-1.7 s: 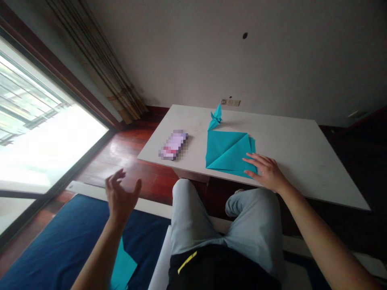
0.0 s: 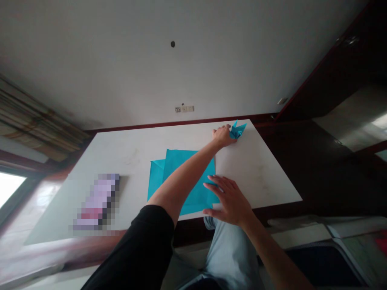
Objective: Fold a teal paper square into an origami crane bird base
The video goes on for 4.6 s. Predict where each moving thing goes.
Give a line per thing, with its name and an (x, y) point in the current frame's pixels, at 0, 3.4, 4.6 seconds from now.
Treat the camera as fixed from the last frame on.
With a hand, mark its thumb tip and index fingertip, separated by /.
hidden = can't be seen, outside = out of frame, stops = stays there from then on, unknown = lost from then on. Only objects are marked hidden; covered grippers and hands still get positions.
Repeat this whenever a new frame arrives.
teal paper square: (192, 180) (197, 175) (199, 172)
teal paper square with a ragged edge: (157, 179) (139, 145) (124, 149)
left hand: (236, 138)/(231, 130) (131, 133)/(125, 129) (114, 196)/(104, 190)
right hand: (203, 209)/(200, 184) (209, 198)/(199, 183) (205, 196)/(204, 182)

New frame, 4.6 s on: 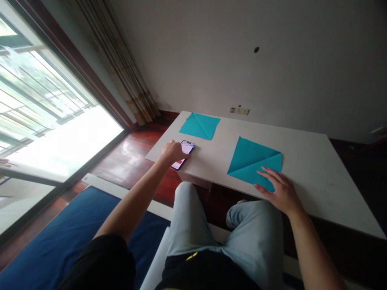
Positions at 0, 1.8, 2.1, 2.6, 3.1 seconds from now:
smartphone: (183, 155) (155, 224) hidden hidden hidden
teal paper square: (255, 163) (251, 160) (248, 150) (245, 152) (244, 152)
left hand: (186, 155)/(181, 148) (168, 173)/(161, 156) (245, 147)/(250, 139) (243, 153)/(241, 137) (233, 143)/(226, 128)
right hand: (256, 183)/(256, 173) (252, 164)/(251, 151) (247, 150)/(246, 139) (253, 149)/(255, 138) (255, 149)/(258, 138)

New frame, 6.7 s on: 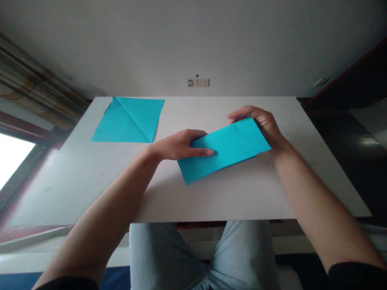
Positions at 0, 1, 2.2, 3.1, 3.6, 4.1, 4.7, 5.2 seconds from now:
teal paper square: (223, 150) (211, 143) (207, 145) (223, 174) (225, 171) (223, 172) (223, 171) (220, 173)
right hand: (236, 121)/(228, 119) (224, 119)/(223, 124) (248, 153)/(245, 156) (251, 171)/(266, 176) (251, 165)/(256, 167) (246, 160)/(251, 160) (243, 158)/(249, 159) (243, 158)/(248, 157)

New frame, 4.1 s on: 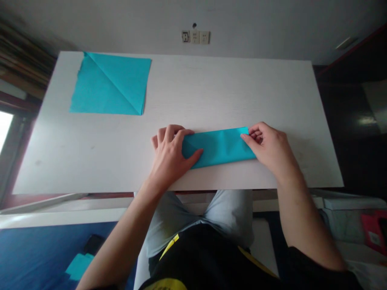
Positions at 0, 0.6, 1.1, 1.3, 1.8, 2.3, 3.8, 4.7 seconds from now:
teal paper square: (218, 147) (217, 147) (215, 148) (214, 148) (216, 148) (217, 147) (218, 148) (210, 154)
left hand: (196, 147)/(193, 133) (196, 148)/(201, 136) (236, 171)/(230, 147) (235, 172)/(230, 147) (232, 173)/(230, 145) (207, 181)/(201, 148) (205, 187)/(195, 157) (225, 190)/(221, 167)
right hand: (242, 136)/(247, 136) (239, 134)/(245, 135) (239, 134)/(244, 134) (240, 134)/(245, 130) (223, 177)/(226, 149) (203, 185)/(205, 156) (202, 190)/(205, 158) (225, 192)/(234, 165)

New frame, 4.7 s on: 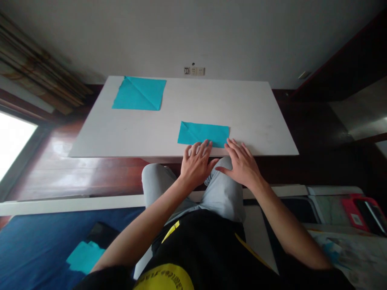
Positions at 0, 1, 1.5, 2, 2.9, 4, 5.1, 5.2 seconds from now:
teal paper square: (204, 135) (209, 139) (208, 137) (210, 140) (208, 138) (206, 138) (210, 144) (210, 145)
left hand: (215, 157)/(212, 143) (195, 150)/(197, 152) (197, 148)/(196, 148) (198, 153)/(197, 152) (197, 144)/(194, 149) (200, 136)/(198, 128) (209, 134)/(198, 140) (209, 135)/(196, 143)
right hand: (216, 164)/(222, 145) (217, 145)/(223, 150) (216, 142)/(221, 145) (218, 150)/(220, 150) (218, 144)/(221, 146) (218, 141)/(211, 134) (213, 141)/(223, 140) (213, 144)/(222, 140)

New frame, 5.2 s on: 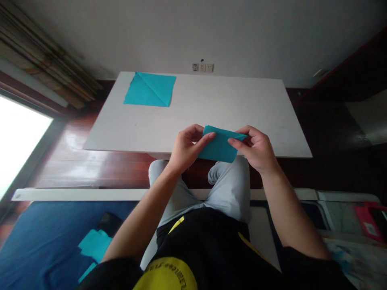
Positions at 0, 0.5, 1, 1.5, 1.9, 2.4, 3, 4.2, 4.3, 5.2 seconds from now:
teal paper square: (220, 143) (223, 149) (219, 158) (224, 147) (225, 146) (222, 144) (218, 144) (216, 137) (216, 137) (210, 132)
left hand: (222, 134)/(206, 141) (225, 139)/(205, 143) (220, 145)/(214, 147) (213, 150)/(204, 142) (205, 145)/(200, 143) (204, 135)/(200, 136) (214, 131)/(208, 137) (207, 138)/(199, 139) (207, 138)/(202, 140) (201, 134)/(202, 125)
right hand: (224, 142)/(233, 139) (226, 149)/(234, 140) (220, 146)/(222, 146) (238, 135)/(241, 138) (239, 137)/(242, 139) (237, 135)/(240, 136) (232, 134)/(235, 135) (228, 123)/(230, 127) (229, 123)/(231, 126) (218, 120)/(222, 124)

